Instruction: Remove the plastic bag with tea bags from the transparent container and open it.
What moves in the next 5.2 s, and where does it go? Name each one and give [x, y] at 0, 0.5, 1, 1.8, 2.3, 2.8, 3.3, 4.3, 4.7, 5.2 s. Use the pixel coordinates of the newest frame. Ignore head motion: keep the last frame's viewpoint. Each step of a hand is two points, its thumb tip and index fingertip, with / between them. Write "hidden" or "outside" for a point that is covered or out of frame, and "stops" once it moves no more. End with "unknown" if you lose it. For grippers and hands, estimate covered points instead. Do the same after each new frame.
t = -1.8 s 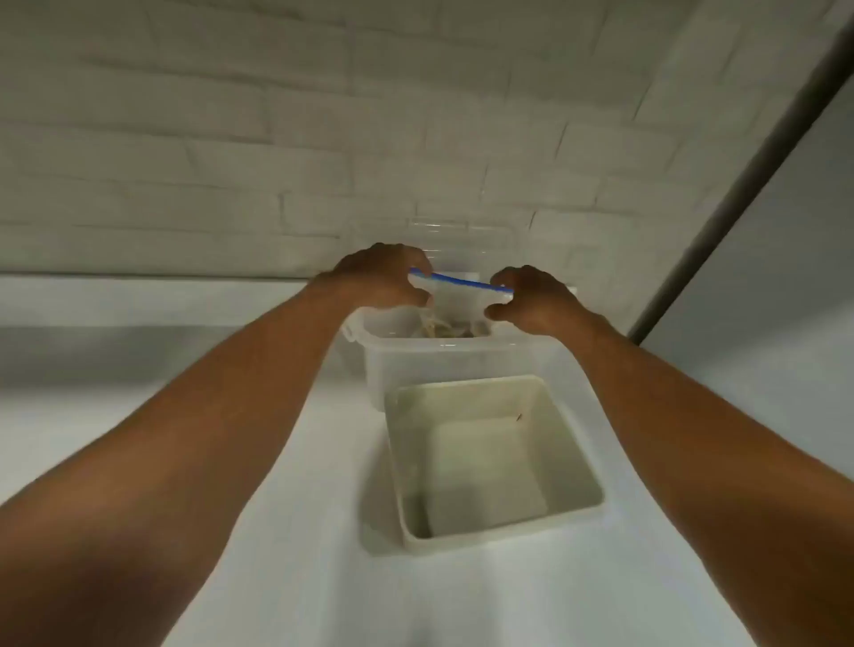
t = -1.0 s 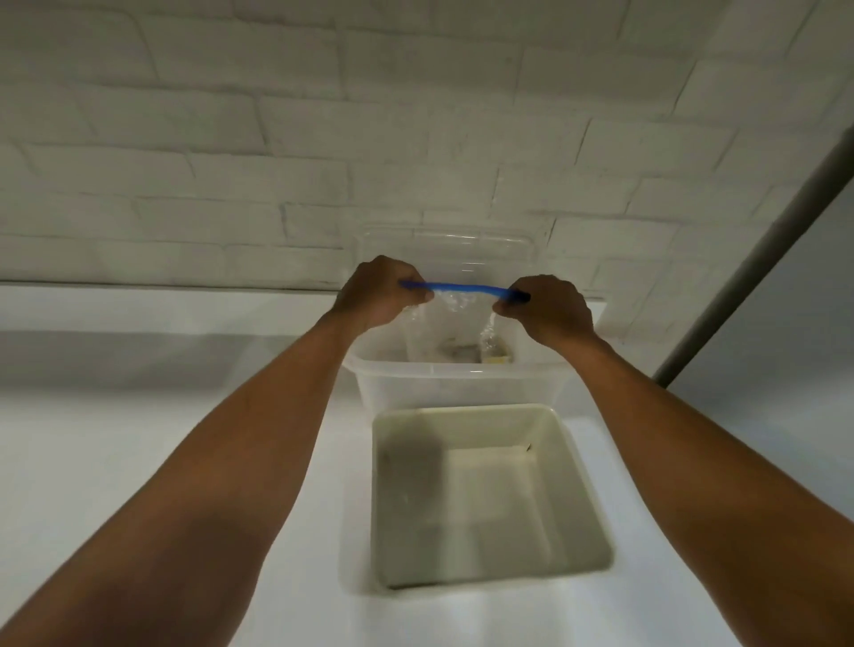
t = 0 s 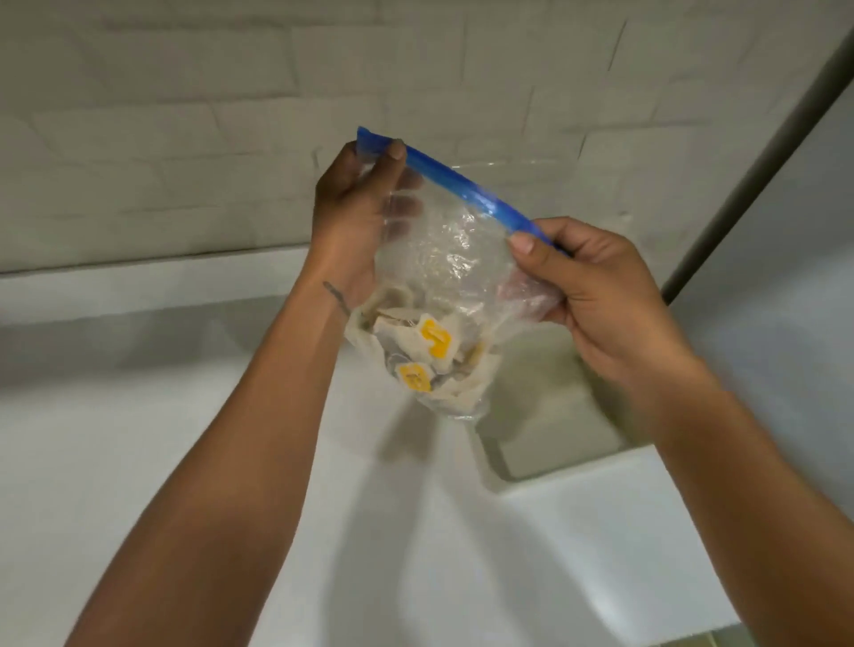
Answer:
clear zip bag with blue seal: [440, 293] [369, 422] [379, 456] [382, 444] [381, 441] [368, 453] [370, 446] [399, 429] [405, 436] [410, 433]
left hand: [401, 149]/[404, 158] [357, 319]/[355, 304] [401, 428]/[410, 423] [440, 437]/[447, 431] [405, 395]/[417, 371] [385, 383]/[380, 398] [385, 346]/[380, 358] [366, 375]/[364, 383] [395, 384]/[384, 380] [387, 366]/[392, 377]
right hand: [514, 242]/[509, 241] [407, 419]/[416, 415] [419, 467]/[433, 447] [437, 457]/[451, 451] [439, 460]/[451, 476] [373, 453]/[391, 448] [400, 474]/[419, 478] [452, 368]/[443, 365] [421, 371]/[426, 380] [439, 356]/[434, 384]

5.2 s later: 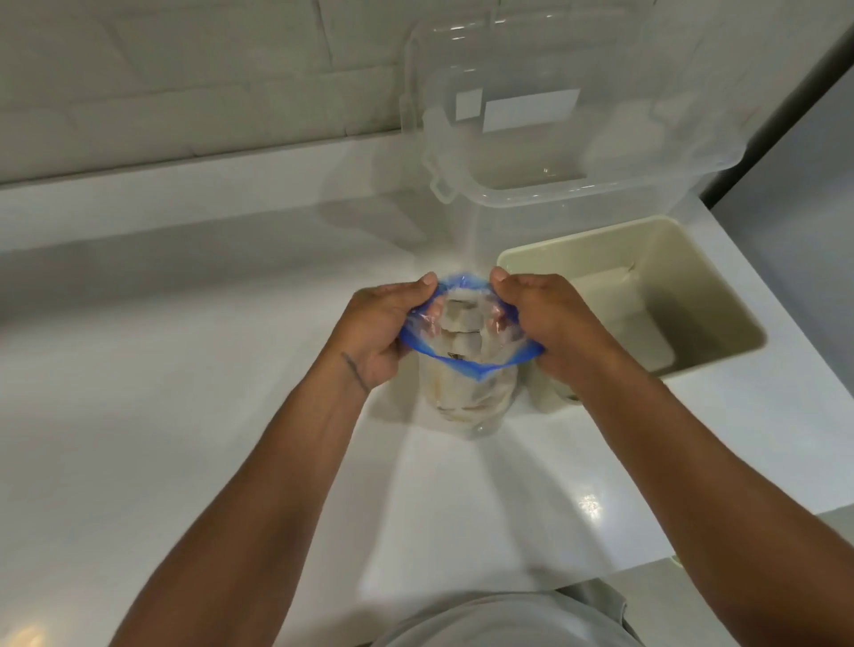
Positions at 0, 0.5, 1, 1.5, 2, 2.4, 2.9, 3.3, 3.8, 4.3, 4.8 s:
clear zip bag with blue seal: [468, 354] [453, 346] [460, 342] [440, 345] [440, 347] [442, 366] [446, 375] [434, 368] stops
left hand: [436, 280]/[443, 292] [442, 280]/[436, 294] [428, 321]/[435, 337] [411, 333]/[426, 324] [418, 347]/[386, 340] [398, 350]/[410, 344] [434, 337]/[419, 305] [413, 296]/[428, 300] [412, 302]/[405, 305] [396, 329]/[433, 317] [427, 380]/[438, 305]
right hand: [497, 266]/[495, 298] [481, 274]/[467, 302] [464, 346]/[507, 328] [463, 358]/[458, 344] [489, 345]/[465, 327] [487, 362]/[469, 340] [474, 354]/[458, 347] [443, 338]/[462, 351] [470, 312]/[468, 339] [446, 392]/[448, 367] [437, 399]/[447, 330]

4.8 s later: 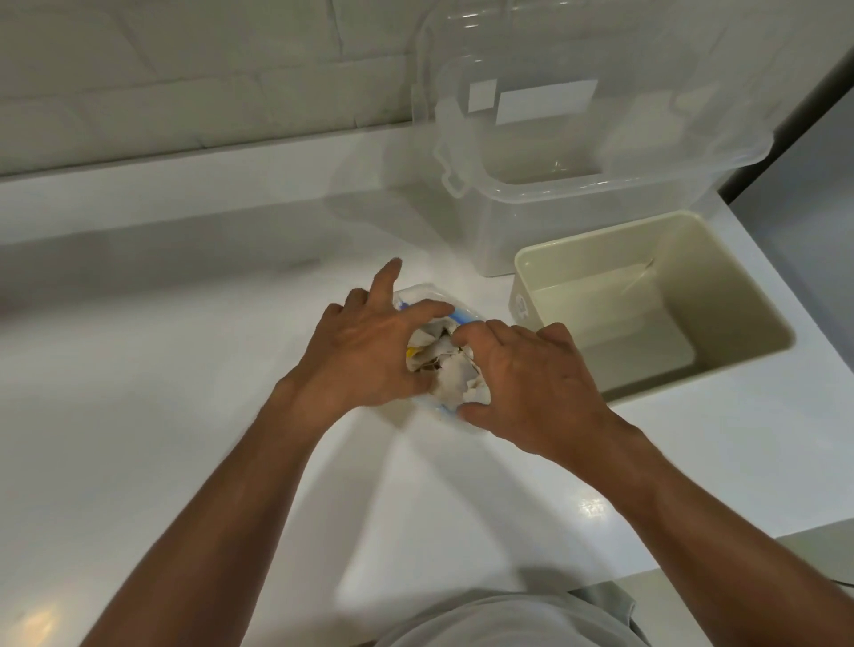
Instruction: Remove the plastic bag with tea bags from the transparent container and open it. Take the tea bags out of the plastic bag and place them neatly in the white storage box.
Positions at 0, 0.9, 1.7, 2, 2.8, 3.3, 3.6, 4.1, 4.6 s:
tea bag with yellow tag: hidden hidden hidden hidden [479, 290] [556, 247] [586, 250] [569, 272] hidden
tea bag with dangling yellow tag: hidden hidden [465, 353] [462, 356] [531, 341] [620, 232] [659, 218] [610, 259] [571, 289]
left hand: [436, 379]/[448, 302] [425, 348]/[439, 330] [424, 344]/[430, 341] [444, 363]/[430, 358] [487, 279]/[510, 256] [572, 228]/[584, 206] [605, 225]/[626, 211] [569, 255]/[586, 257] [562, 261]/[570, 266]
right hand: [446, 398]/[457, 329] [443, 383]/[447, 371] [472, 350]/[474, 349] [472, 352]/[473, 345] [544, 327]/[538, 326] [648, 206]/[643, 201] [688, 198]/[682, 192] [637, 261]/[626, 233] [589, 275]/[581, 275]

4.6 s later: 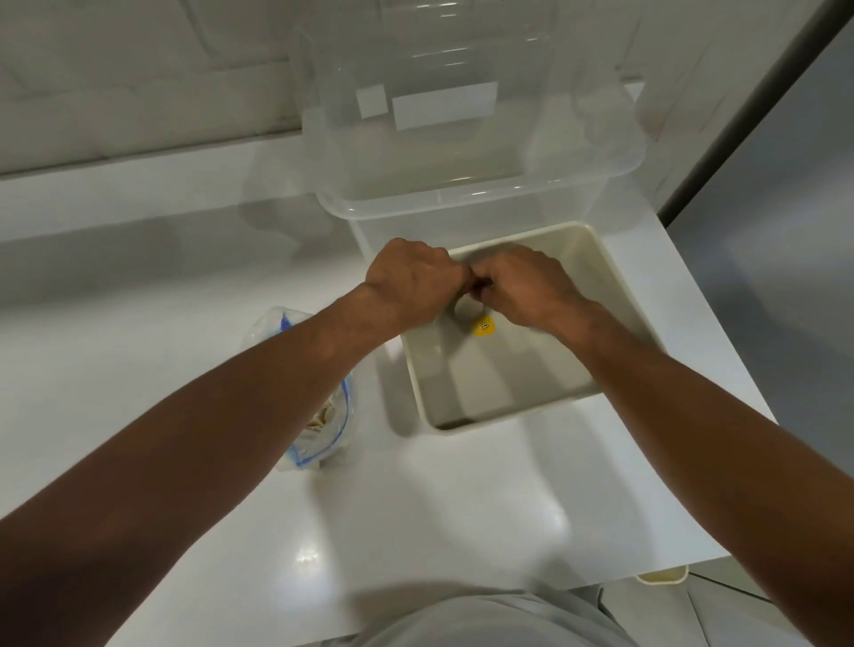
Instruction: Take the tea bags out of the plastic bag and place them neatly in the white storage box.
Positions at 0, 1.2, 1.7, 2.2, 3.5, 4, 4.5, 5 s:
tea bag with dangling yellow tag: [468, 302] [455, 286] stops
tea bag with yellow tag: hidden hidden hidden hidden hidden hidden [282, 367] [294, 353]
tea bag with yellow tag: hidden hidden hidden hidden hidden [307, 415] [313, 357] [322, 354]
left hand: [436, 276]/[450, 281] [465, 335]/[464, 328] [465, 333]/[464, 324] [476, 325]/[474, 310] [274, 397]/[297, 389] [279, 414]/[299, 392] [304, 382]/[298, 365] [302, 345]/[301, 342]
right hand: [474, 289]/[470, 289] [479, 293]/[475, 302] [473, 309]/[469, 315] [491, 300]/[470, 309] [307, 408]/[296, 400] [304, 411]/[306, 401] [320, 346]/[321, 345] [324, 341]/[322, 341]

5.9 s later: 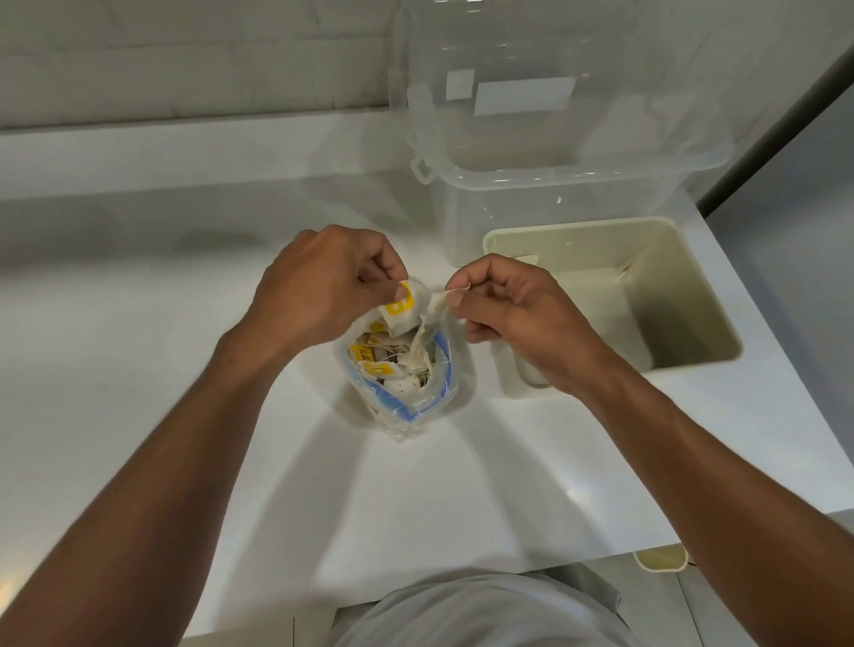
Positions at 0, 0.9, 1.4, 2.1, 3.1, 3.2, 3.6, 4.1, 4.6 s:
tea bag with yellow tag: [402, 307] [416, 275] [468, 277] [557, 272] [551, 269] stops
tea bag with yellow tag: [439, 304] [463, 288] [516, 277] [604, 267] [586, 271] [587, 272] [586, 273] [581, 263] [579, 262]
left hand: [405, 287]/[402, 279] [426, 253]/[428, 247] [485, 258]/[481, 253] [539, 248]/[551, 244] [534, 294]/[550, 275] [535, 302]/[554, 277] [574, 298]/[564, 300] [565, 289]/[561, 272] [571, 295]/[561, 283]
right hand: [450, 299]/[451, 297] [459, 265]/[448, 251] [518, 254]/[524, 257] [612, 266]/[609, 249] [611, 257]/[609, 250] [608, 264]/[615, 266] [597, 295]/[593, 303] [583, 283]/[581, 279] [584, 283]/[576, 277]

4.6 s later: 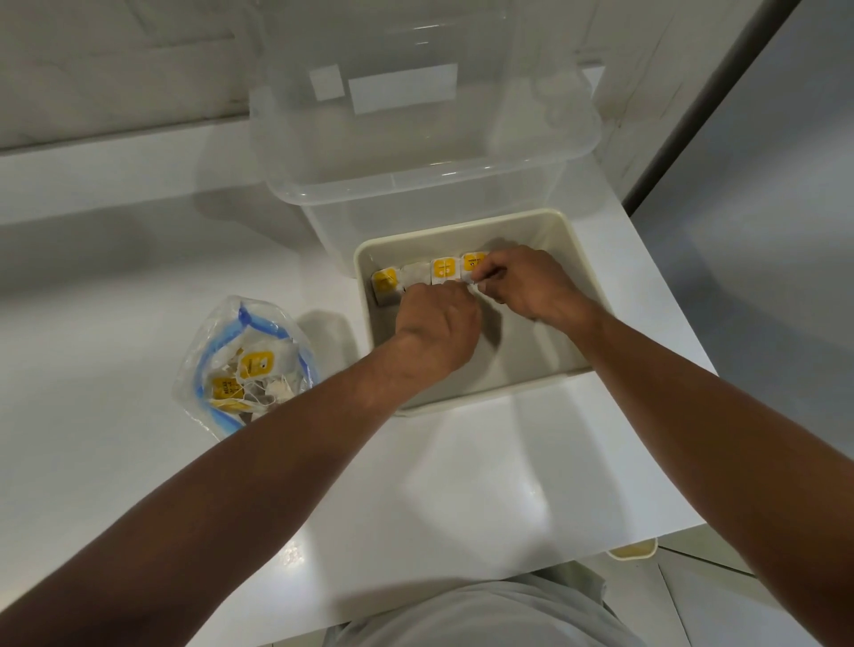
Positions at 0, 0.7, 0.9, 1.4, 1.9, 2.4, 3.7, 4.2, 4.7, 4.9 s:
tea bag with yellow tag: hidden hidden hidden hidden hidden hidden [222, 320] [246, 333] [344, 294] [408, 290]
tea bag with yellow tag: hidden hidden hidden hidden hidden hidden [228, 367] [293, 321] [404, 302] [484, 288]
left hand: [458, 302]/[454, 288] [463, 336]/[463, 277] [428, 332]/[433, 293] [363, 341]/[371, 323] [290, 317]/[308, 309] [251, 377]/[243, 348] [232, 317]/[242, 314] [244, 320]/[256, 312] [335, 289]/[347, 282] [400, 282]/[409, 278]
right hand: [481, 285]/[472, 280] [474, 319]/[472, 281] [444, 336]/[446, 321] [368, 417]/[377, 412] [322, 355]/[324, 349] [256, 365]/[247, 328] [236, 365]/[234, 347] [290, 317]/[284, 312] [417, 292]/[403, 288] [498, 279]/[485, 274]

